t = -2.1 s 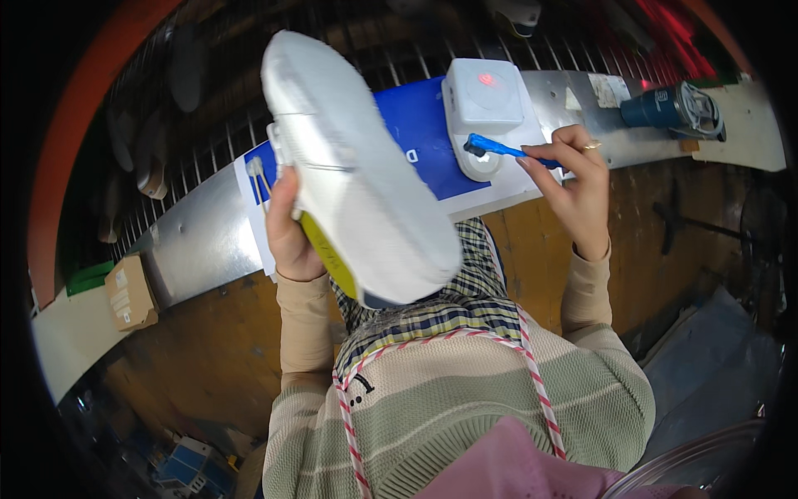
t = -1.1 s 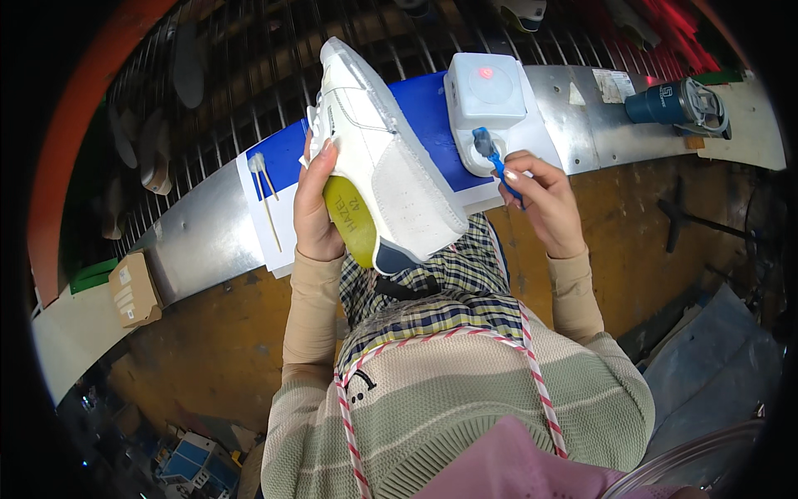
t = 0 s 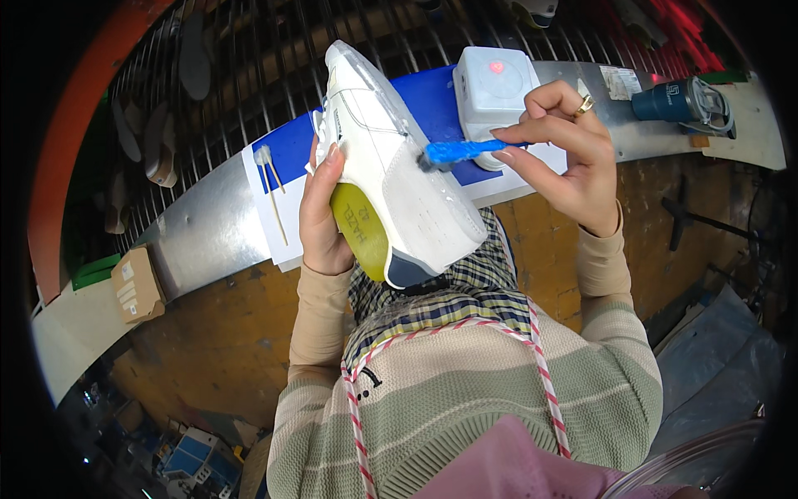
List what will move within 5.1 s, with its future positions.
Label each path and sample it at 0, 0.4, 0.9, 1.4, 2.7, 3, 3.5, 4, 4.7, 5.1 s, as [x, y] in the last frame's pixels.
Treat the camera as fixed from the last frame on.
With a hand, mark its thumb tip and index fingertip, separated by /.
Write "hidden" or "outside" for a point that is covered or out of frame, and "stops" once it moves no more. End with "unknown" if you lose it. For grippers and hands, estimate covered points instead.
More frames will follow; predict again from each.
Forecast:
white sneaker with navy heel tab: [393, 168] [397, 181] [388, 203] [402, 238] [320, 151] [302, 63] [312, 33] [314, 15] stops
blue brush: [471, 150] [480, 174] [449, 179] [390, 210] [387, 246] [481, 77] [489, 73] [495, 78] [493, 81] [487, 79]
left hand: [335, 155]/[348, 123] [332, 154]/[377, 135] [368, 174]/[430, 164] [398, 223]/[452, 233] [359, 166]/[351, 135] [307, 69]/[327, 51] [326, 66]/[330, 48] [280, 68]/[289, 63] [183, 59]/[194, 49] [180, 74]/[193, 67]
right hand: [499, 157]/[502, 135] [510, 171]/[509, 144] [484, 164]/[464, 127] [421, 168]/[395, 152] [421, 216]/[413, 199] [490, 86]/[488, 71] [500, 82]/[494, 69] stops

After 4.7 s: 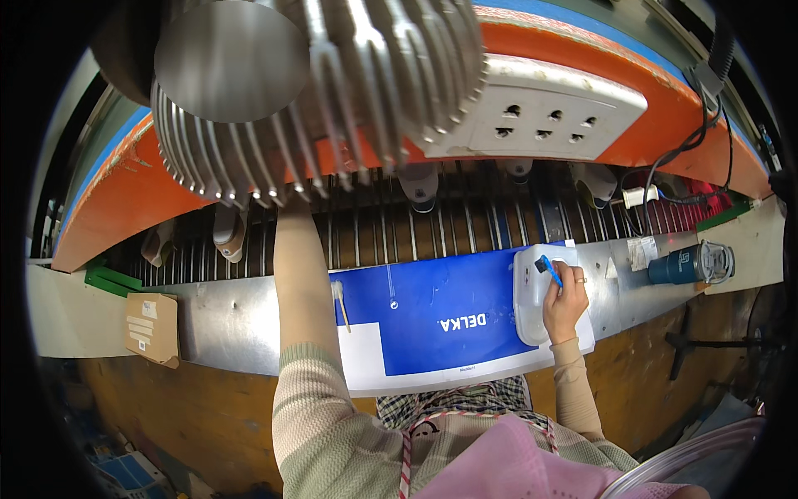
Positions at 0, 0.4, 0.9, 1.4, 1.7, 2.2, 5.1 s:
blue brush: [551, 271] [548, 269] [546, 265] [502, 297] [408, 354] [442, 302] [537, 271]
white and tan sneaker: hidden hidden [284, 170] [314, 343] [391, 390] [407, 368] [526, 408]
left hand: [275, 140]/[286, 134] [271, 157]/[284, 155] [257, 179]/[263, 170] [253, 395]/[250, 361] [327, 427]/[316, 381] [402, 389]/[359, 312] [447, 350]/[466, 366]
right hand: [557, 274]/[557, 264] [555, 273]/[555, 262] [554, 271]/[554, 261] [488, 307]/[484, 290] [404, 367]/[395, 336] [426, 325]/[414, 297] [541, 297]/[546, 279]

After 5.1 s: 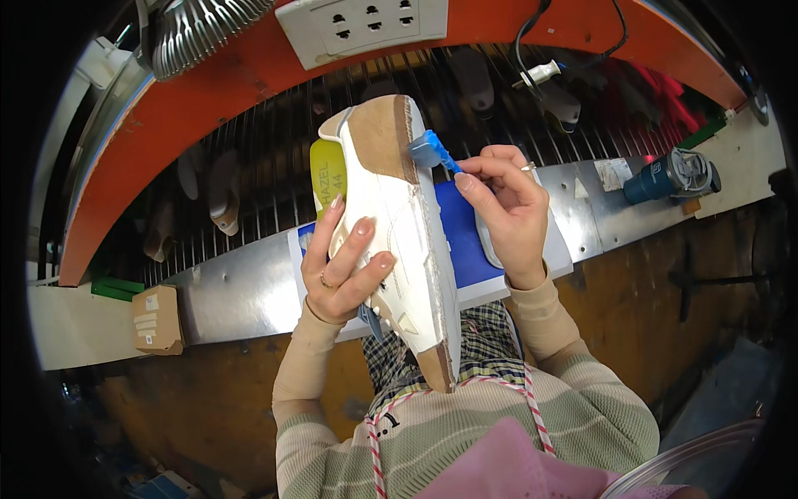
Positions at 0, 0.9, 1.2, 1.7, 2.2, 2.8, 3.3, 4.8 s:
blue brush: [445, 157] [460, 135] [455, 173] [450, 120] [453, 204] [456, 160] [474, 217] [478, 242]
white and tan sneaker: [399, 237] [394, 239] [391, 243] [402, 247] [387, 223] stops
left hand: [388, 252]/[391, 251] [390, 264]/[400, 268] [385, 261]/[393, 264] [386, 254]/[383, 253] [381, 236]/[386, 223] [383, 246]/[393, 238] [382, 242]/[385, 228] [378, 235]/[384, 211]
right hand: [456, 181]/[457, 164] [481, 146]/[487, 126] [480, 177]/[481, 156] [460, 154]/[461, 137] [460, 228]/[463, 210] [475, 175]/[481, 154] [484, 233]/[486, 211] [499, 245]/[500, 222]

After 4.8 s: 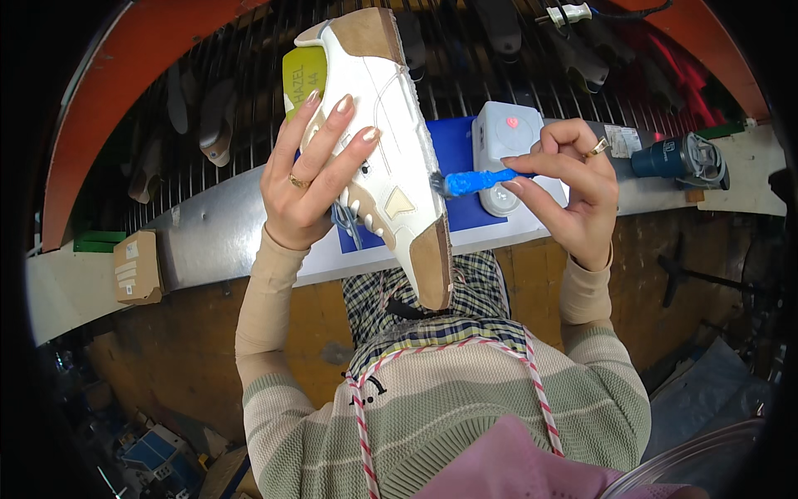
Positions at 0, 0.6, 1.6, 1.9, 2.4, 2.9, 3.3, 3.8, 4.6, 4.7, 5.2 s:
blue brush: [484, 180] [508, 190] [514, 185] [490, 183] [478, 150] [482, 160] [490, 187] [488, 172] [471, 203] [493, 183] [524, 200]
white and tan sneaker: [380, 156] [383, 156] [397, 131] [396, 126] [399, 148] [398, 157] [397, 162] [401, 165] [391, 191] [387, 182] [366, 164]
left hand: [367, 164]/[378, 135] [359, 154]/[358, 114] [371, 132]/[378, 87] [368, 126]/[375, 81] [365, 150]/[378, 105] [357, 156]/[374, 106] [364, 172]/[365, 114] [363, 179]/[362, 122] [369, 240]/[374, 182] [368, 237]/[367, 185] [378, 210]/[328, 148]
right hand: [507, 187]/[511, 161] [525, 199]/[528, 181] [517, 205]/[512, 201] [497, 200]/[504, 183] [492, 169]/[500, 151] [497, 176]/[503, 156] [505, 194]/[511, 170] [500, 183]/[505, 158] [492, 193]/[497, 164] [499, 184]/[505, 160] [532, 207]/[538, 203]

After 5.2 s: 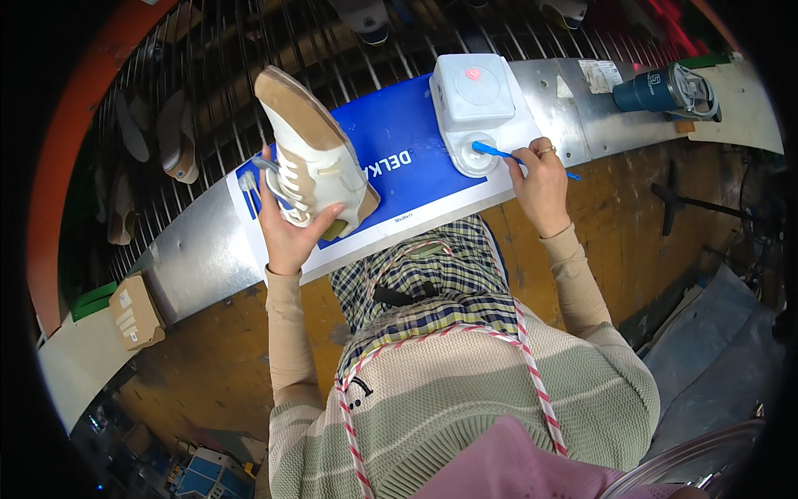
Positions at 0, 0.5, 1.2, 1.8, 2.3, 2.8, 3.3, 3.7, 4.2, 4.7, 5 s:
blue brush: [501, 155] [489, 156] [447, 60] [438, 51] [443, 114] [436, 126] [417, 64] [427, 76] [422, 60] [443, 148] [435, 161]
white and tan sneaker: [317, 156] [347, 165] [381, 168] [372, 176] [365, 164] [357, 163] [372, 172] [367, 171] [366, 175] [346, 180] [343, 175]
left hand: [340, 202]/[273, 151] [321, 194]/[310, 153] [374, 236]/[342, 155] [363, 247]/[334, 161] [339, 227]/[331, 149] [311, 179]/[322, 137] [335, 210]/[325, 151] [330, 215]/[319, 153] [330, 222]/[318, 157] [300, 212]/[303, 156] [269, 198]/[299, 151]
right hand: [511, 161]/[517, 156] [500, 159]/[492, 166] [463, 85]/[476, 60] [471, 61]/[478, 32] [463, 108]/[463, 77] [451, 150]/[458, 127] [447, 83]/[463, 56] [464, 91]/[474, 62] [460, 70]/[472, 42] [474, 156]/[478, 129] [466, 181]/[468, 159]

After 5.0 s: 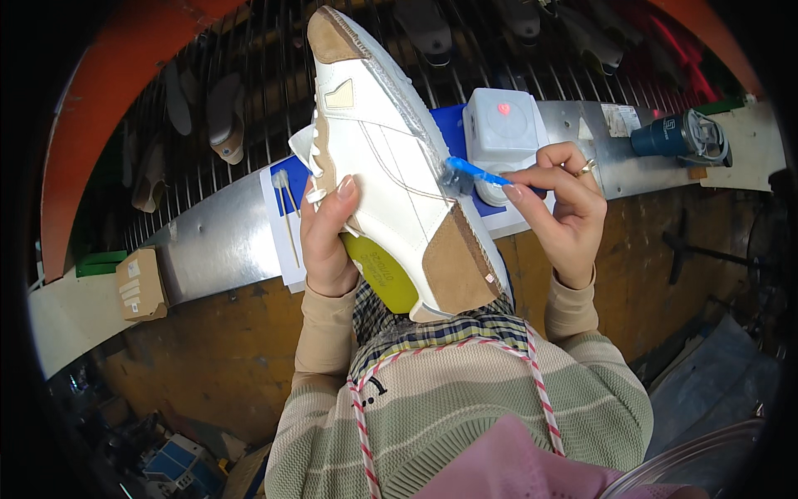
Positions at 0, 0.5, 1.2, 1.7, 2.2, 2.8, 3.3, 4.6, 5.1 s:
blue brush: [480, 173] [470, 135] [531, 114] [483, 178] [468, 199] [440, 158] [461, 196] [335, 244] [361, 210]
white and tan sneaker: [397, 175] [396, 178] [390, 175] [378, 173] [371, 174] [372, 183] [377, 198] [388, 257] [359, 213]
left hand: [329, 180]/[357, 148] [330, 182]/[356, 155] [329, 179]/[355, 148] [328, 171]/[353, 147] [317, 162]/[341, 140] [318, 177]/[340, 151] [314, 167]/[348, 147] [395, 268]/[436, 269] [320, 218]/[370, 202]
right hand: [504, 194]/[508, 174] [493, 150]/[507, 124] [480, 191]/[487, 139] [494, 205]/[492, 175] [487, 213]/[496, 194] [466, 172]/[478, 149] [493, 195]/[493, 162] [354, 215]/[329, 192] [409, 204]/[396, 155]

